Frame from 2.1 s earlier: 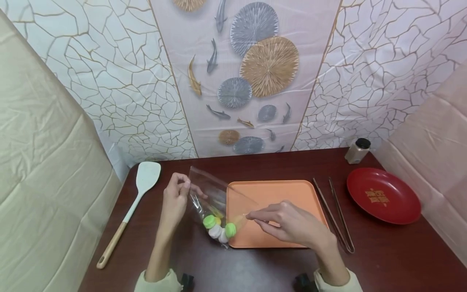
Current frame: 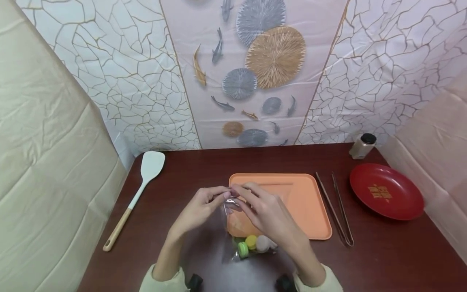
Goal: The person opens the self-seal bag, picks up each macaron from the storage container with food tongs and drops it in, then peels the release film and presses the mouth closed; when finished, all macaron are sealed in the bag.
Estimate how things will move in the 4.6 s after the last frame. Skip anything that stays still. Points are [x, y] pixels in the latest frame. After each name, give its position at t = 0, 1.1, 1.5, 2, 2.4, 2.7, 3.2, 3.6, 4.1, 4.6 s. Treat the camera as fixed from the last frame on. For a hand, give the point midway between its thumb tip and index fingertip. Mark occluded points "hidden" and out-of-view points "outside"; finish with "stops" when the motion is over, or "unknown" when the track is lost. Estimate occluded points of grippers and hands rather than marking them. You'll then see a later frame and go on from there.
thin release film strip: hidden hidden hidden hidden hidden hidden [256, 179] [311, 173] [337, 195] [333, 205]
right hand: [240, 195] [233, 192] [234, 189] [234, 192] [237, 193] [238, 192] [266, 175] [347, 164] [361, 203] [351, 191]

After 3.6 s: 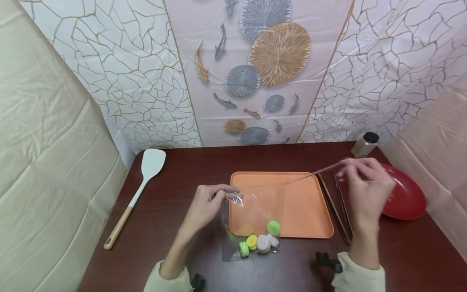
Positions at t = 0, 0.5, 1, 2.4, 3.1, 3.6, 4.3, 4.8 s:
thin release film strip: [315, 173] [340, 194] [335, 204] stops
left hand: [235, 190] [235, 189] [236, 191] [237, 192] [232, 198] [237, 198] stops
right hand: [351, 164] [364, 202] [354, 190] [285, 192] [289, 196] [285, 192] [255, 208] [274, 210]

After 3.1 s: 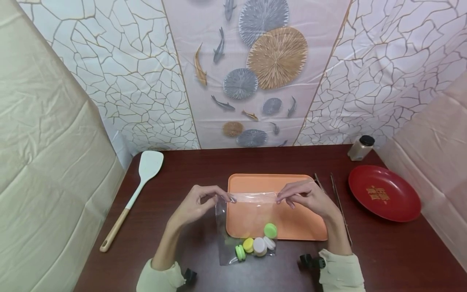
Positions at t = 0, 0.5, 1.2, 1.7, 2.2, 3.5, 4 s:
clear self-seal bag of macarons: [247, 230] [248, 229] [249, 234] [248, 233] [241, 235] [201, 209] [202, 209]
left hand: [230, 199] [235, 200] [237, 201] [234, 201] [224, 206] [194, 182] [196, 190]
right hand: [287, 198] [282, 194] [252, 210] [271, 211] [279, 222] [227, 182] [223, 187]

